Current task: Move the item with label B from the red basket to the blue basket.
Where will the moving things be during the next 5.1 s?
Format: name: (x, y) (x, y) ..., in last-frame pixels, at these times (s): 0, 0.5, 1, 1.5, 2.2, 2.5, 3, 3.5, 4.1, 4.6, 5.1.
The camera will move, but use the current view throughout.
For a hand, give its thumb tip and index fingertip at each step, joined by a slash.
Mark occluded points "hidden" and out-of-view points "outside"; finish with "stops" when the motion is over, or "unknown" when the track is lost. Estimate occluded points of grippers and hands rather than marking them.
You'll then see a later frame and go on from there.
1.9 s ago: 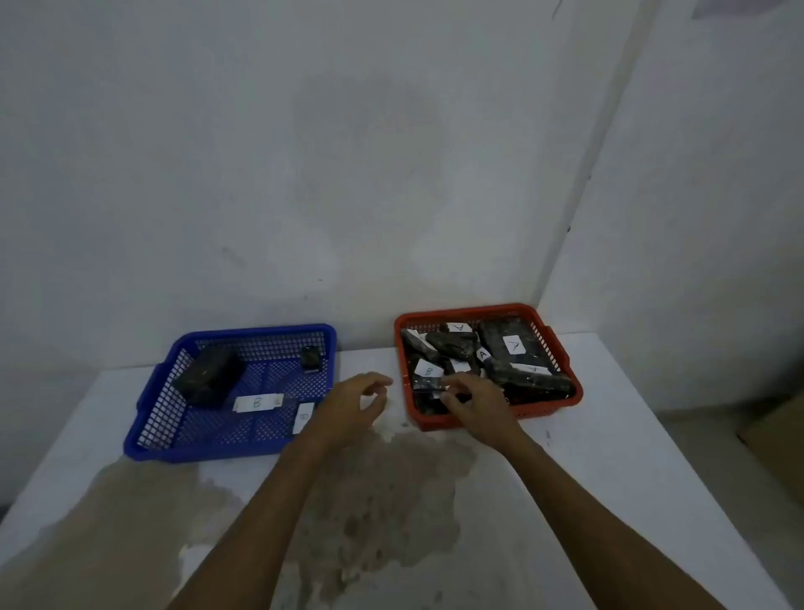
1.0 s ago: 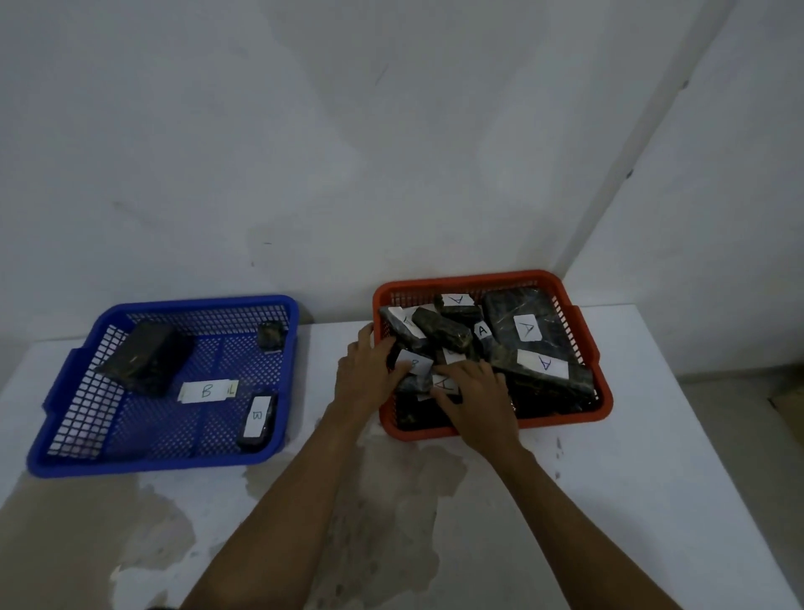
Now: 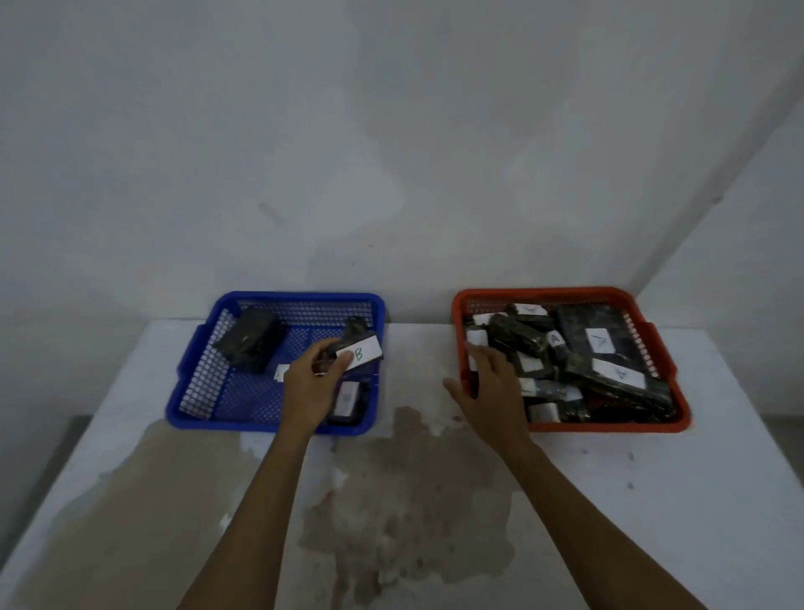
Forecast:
small black block labelled B: (356, 353) (290, 409) (298, 406) stops
wide dark packet labelled B: (530, 362) (530, 362) (530, 362) (530, 362) (530, 362) (530, 362) (530, 362) (530, 362) (533, 359) (452, 321) (321, 353)
medium wrapped packet labelled A: (518, 335) (518, 335) (518, 335) (518, 335) (525, 320) (531, 329) (551, 315) (586, 330) (588, 323) stops
left hand: (346, 354)/(342, 345) (284, 402)/(288, 397) (306, 374)/(300, 362) (502, 364)/(503, 355) (513, 344)/(506, 300) (520, 317)/(519, 304) (531, 314)/(528, 307) (525, 337)/(518, 324) (531, 351)/(519, 336) (439, 317)/(431, 309) (309, 356)/(308, 359)
right hand: (448, 380)/(470, 347) (439, 384)/(468, 345) (460, 378)/(479, 354) (582, 386)/(597, 367) (551, 331)/(552, 317) (578, 314)/(555, 325) (589, 311)/(579, 313) (610, 337)/(614, 356) (598, 361)/(615, 360) (514, 362)/(524, 357) (451, 370)/(465, 353)

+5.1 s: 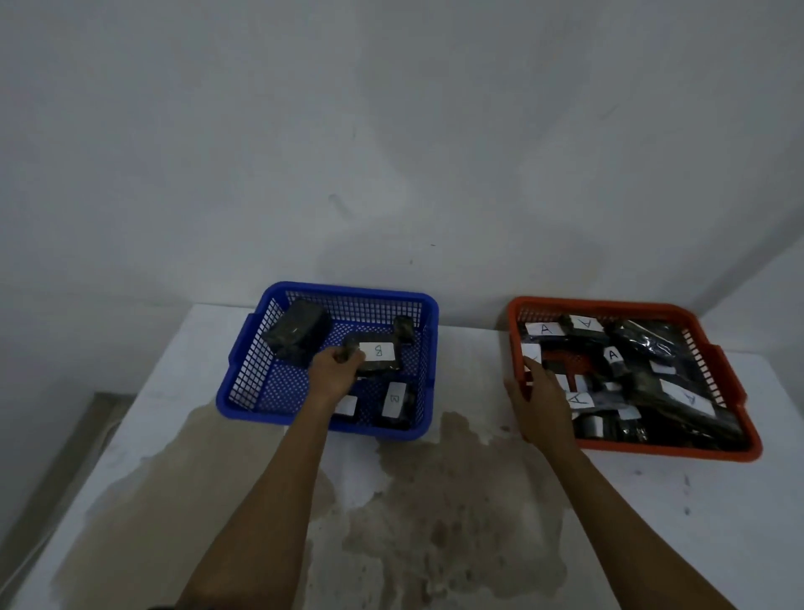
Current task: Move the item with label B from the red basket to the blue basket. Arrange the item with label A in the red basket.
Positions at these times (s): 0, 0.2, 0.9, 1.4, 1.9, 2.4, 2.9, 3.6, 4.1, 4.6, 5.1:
wide dark packet labelled B: (373, 352) (394, 357) stops
tiny black block labelled B: (592, 426) (592, 426) (592, 426) (592, 426) (592, 426) (592, 426) (585, 431) (616, 398) (602, 376) (457, 375) (294, 395)
thin wrapped stick labelled A: (583, 401) (583, 401) (580, 401) (576, 399) (568, 382) (570, 374) stops
left hand: (360, 354)/(359, 357) (380, 354)/(376, 357) (505, 349)/(502, 338) (577, 403)/(570, 391) (571, 389)/(564, 372) (608, 430)/(603, 403) (583, 435)/(603, 413) (620, 395)/(613, 404) (601, 370)/(594, 376) (449, 371)/(447, 365) (284, 385)/(286, 386)
right hand: (508, 379)/(521, 362) (511, 381)/(521, 365) (615, 400)/(622, 395) (645, 425)/(647, 417) (669, 404)/(683, 380) (676, 405)/(691, 380) (677, 406)/(692, 380) (676, 404)/(690, 379) (645, 400)/(641, 395) (479, 371)/(474, 369) (424, 389)/(427, 382)

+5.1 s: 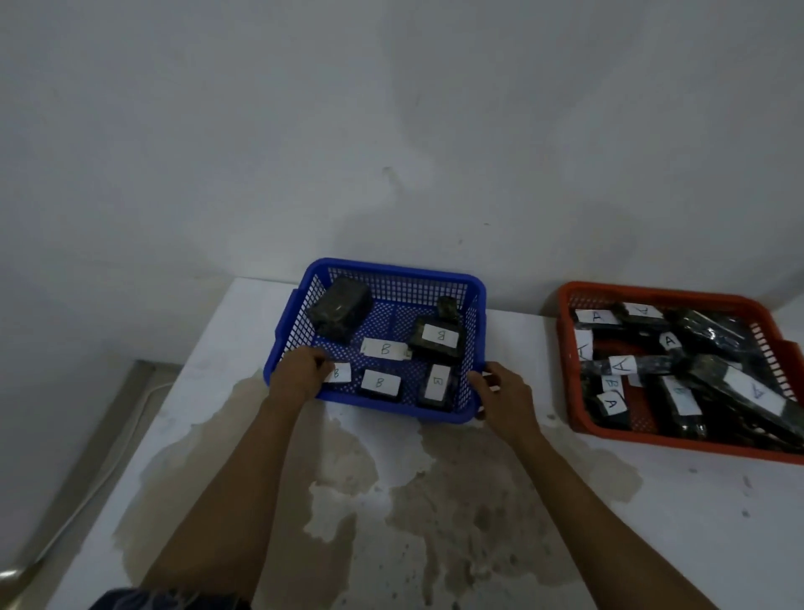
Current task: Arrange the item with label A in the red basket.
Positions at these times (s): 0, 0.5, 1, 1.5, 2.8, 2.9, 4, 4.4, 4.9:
long wrapped packet labelled B: (681, 401) (681, 401) (678, 397) (664, 393) (427, 359) (429, 364) stops
flat black bar labelled B: hidden hidden hidden hidden (619, 388) (619, 388) (662, 397) (607, 372) (399, 329)
left hand: (328, 361)/(330, 362) (402, 348)/(398, 344) (598, 393)/(599, 362) (599, 391)/(597, 355) (410, 359)/(401, 355) (413, 360)/(402, 356) (588, 378)/(577, 345) (587, 353)/(578, 337) (384, 330)/(364, 328)
right hand: (472, 373)/(473, 366) (532, 373)/(530, 367) (668, 410)/(699, 408) (668, 416)/(701, 410) (639, 406)/(643, 401) (634, 399)/(636, 396) (680, 394)/(675, 403) (633, 371)/(624, 365) (497, 356)/(497, 345)

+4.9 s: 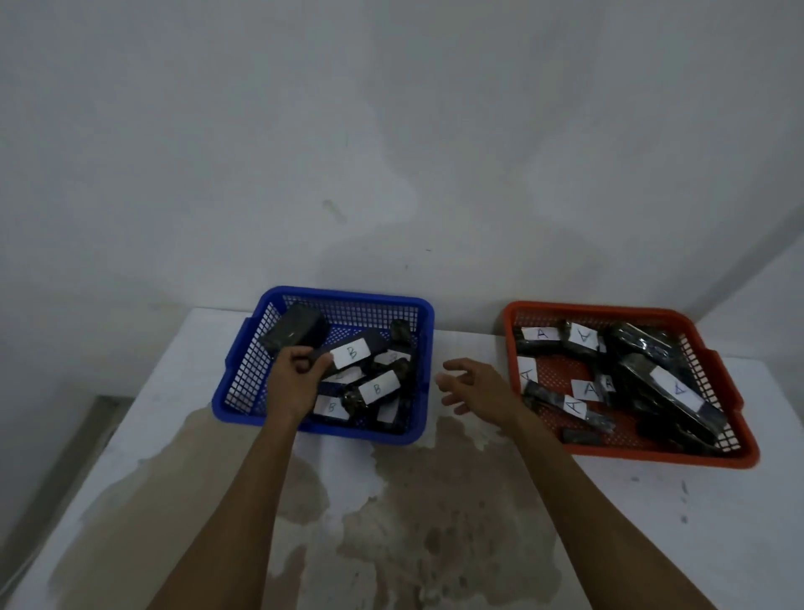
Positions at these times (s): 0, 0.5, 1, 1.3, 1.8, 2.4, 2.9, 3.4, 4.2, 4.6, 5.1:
short black packet labelled B: (536, 420) (536, 420) (536, 420) (536, 420) (555, 423) (546, 368) (353, 355) (348, 368) stops
long thick packet labelled A: (673, 394) (673, 394) (673, 394) (673, 394) (673, 394) (673, 394) (673, 394) (673, 394) (658, 383) (606, 395) (581, 417)
thin wrapped stick labelled A: (572, 406) (572, 406) (571, 407) (575, 403) (581, 390) stops
left hand: (329, 355)/(311, 354) (327, 368)/(314, 364) (502, 389)/(497, 376) (520, 405)/(510, 388) (524, 401)/(518, 392) (531, 370)/(524, 360) (344, 358)/(335, 352) (338, 366)/(332, 365) (547, 357)/(524, 322) (544, 367)/(526, 329) (574, 408)/(574, 381)
right hand: (438, 376)/(441, 365) (461, 374)/(461, 366) (525, 408)/(536, 404) (526, 408)/(542, 411) (555, 412)/(551, 397) (556, 360)/(554, 351) (430, 387)/(435, 368) (438, 389)/(443, 373) (644, 393)/(668, 367) (602, 415)/(609, 378) (630, 396)/(625, 378)

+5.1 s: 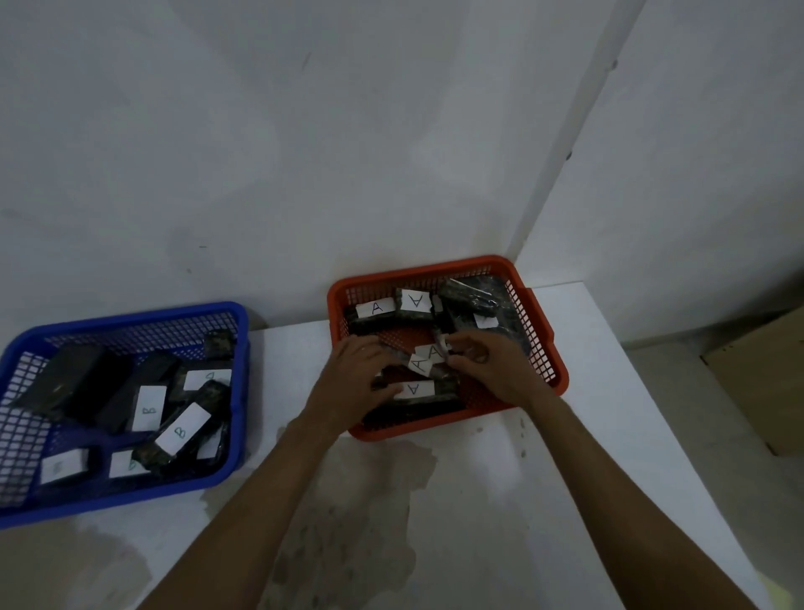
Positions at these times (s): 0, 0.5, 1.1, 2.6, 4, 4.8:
plastic-wrapped flat packet labelled B: hidden hidden (519, 380) hidden (514, 381) (291, 352)
long thick packet labelled A: (412, 391) (410, 356) (371, 318) (415, 397) (420, 397) (410, 400)
tiny dark wrapped packet: (434, 406) (434, 406) (431, 408) (460, 388) (465, 396) (465, 396)
left hand: (400, 386)/(399, 357) (415, 376)/(408, 339) (378, 336)/(358, 303) (414, 392)/(420, 365) (425, 382)/(428, 368) (260, 357)/(259, 351)
right hand: (450, 358)/(448, 340) (478, 375)/(472, 371) (424, 403)/(427, 393) (456, 380)/(456, 375) (513, 360)/(507, 356) (357, 366)/(360, 346)

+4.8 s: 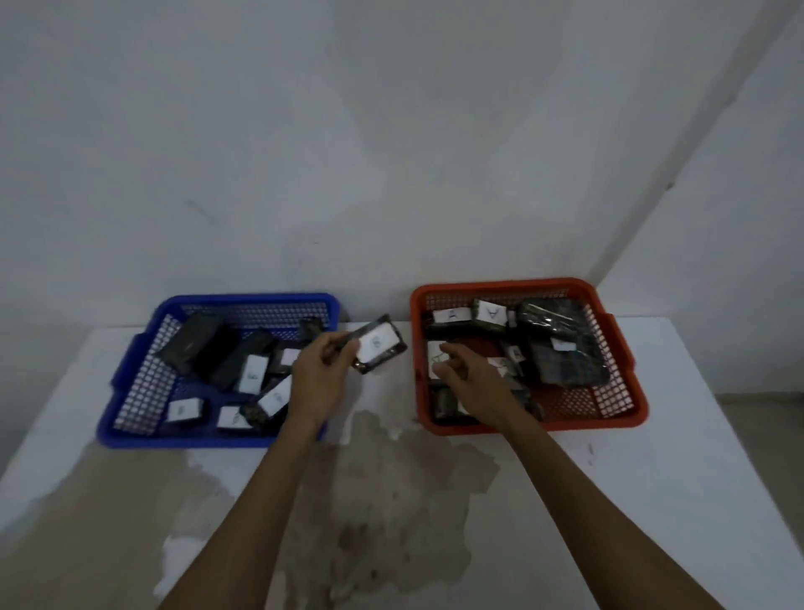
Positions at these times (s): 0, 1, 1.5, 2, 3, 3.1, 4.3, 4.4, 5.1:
plastic-wrapped flat packet labelled B: (376, 343) (217, 373) (219, 385) stops
medium wrapped packet labelled A: (548, 319) (548, 319) (547, 319) (534, 327) (564, 371) (565, 369) (566, 372) (575, 386) (566, 409)
small square packet labelled A: (491, 316) (491, 316) (491, 316) (491, 316) (498, 309) (498, 311) (488, 342) stops
left hand: (354, 342)/(353, 337) (219, 362)/(215, 356) (448, 346)/(437, 317) (451, 352)/(442, 318) (483, 325)/(485, 297) (480, 320)/(482, 300) (434, 344)/(421, 311) stops
right hand: (436, 363)/(438, 347) (418, 369)/(421, 354) (543, 342)/(548, 328) (542, 340)/(553, 329) (570, 384)/(577, 364) (568, 381)/(579, 363) (575, 392)/(580, 359) (592, 400)/(584, 364) (575, 393)/(571, 373)

